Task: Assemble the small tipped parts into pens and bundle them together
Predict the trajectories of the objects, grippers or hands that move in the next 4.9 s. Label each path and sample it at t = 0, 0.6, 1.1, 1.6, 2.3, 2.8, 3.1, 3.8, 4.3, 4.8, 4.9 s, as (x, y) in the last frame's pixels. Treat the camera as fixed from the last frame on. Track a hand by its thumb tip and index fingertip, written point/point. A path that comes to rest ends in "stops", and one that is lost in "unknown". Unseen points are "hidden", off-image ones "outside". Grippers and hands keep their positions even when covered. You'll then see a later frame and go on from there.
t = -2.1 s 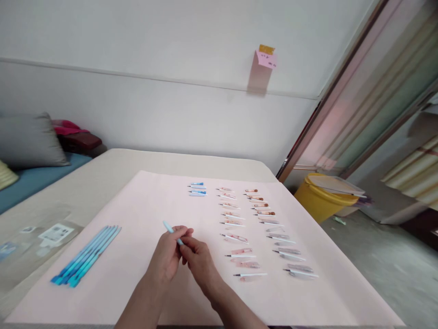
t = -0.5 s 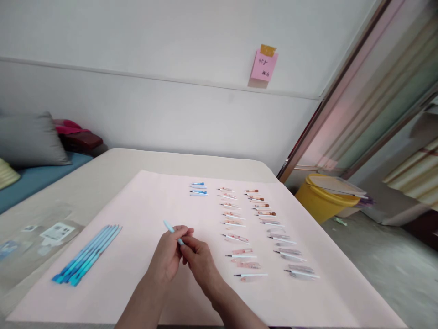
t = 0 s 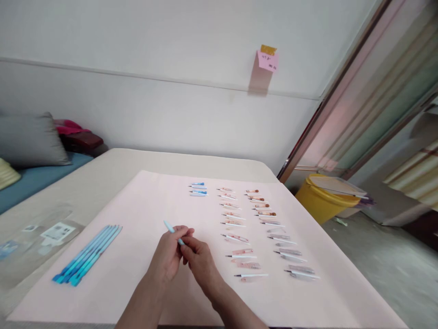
light blue gradient pen: (179, 239) (179, 239) (182, 237) (185, 235) (187, 233) (186, 234) (189, 232) (154, 241) (107, 254) stops
left hand: (188, 228)/(189, 231) (188, 227)/(188, 230) (180, 222)/(179, 224) (178, 220)/(178, 220) (181, 220)/(182, 216) (179, 220)/(178, 216) (184, 220)/(183, 220) (162, 221)/(160, 221) (123, 232)/(120, 233) (121, 237)/(117, 238) (125, 230)/(120, 233)
right hand: (183, 247)/(175, 243) (183, 248)/(175, 243) (188, 242)/(180, 241) (189, 239)/(183, 244) (189, 240)/(186, 243) (197, 231)/(191, 237) (209, 224)/(200, 228) (204, 230)/(198, 235) (204, 233)/(201, 234) stops

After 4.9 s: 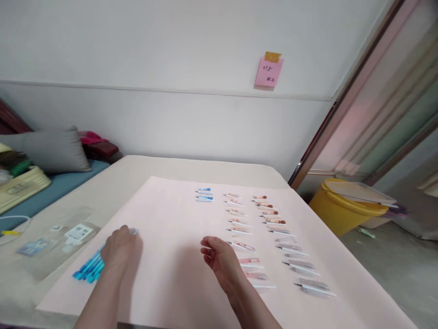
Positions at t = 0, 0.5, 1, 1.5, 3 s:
left hand: (135, 233)/(131, 236) (183, 238)/(177, 227) (183, 239)/(176, 226) unknown
right hand: (209, 238)/(207, 240) (196, 266)/(192, 248) (189, 270)/(191, 249) (188, 270)/(193, 248) (190, 268)/(195, 249)

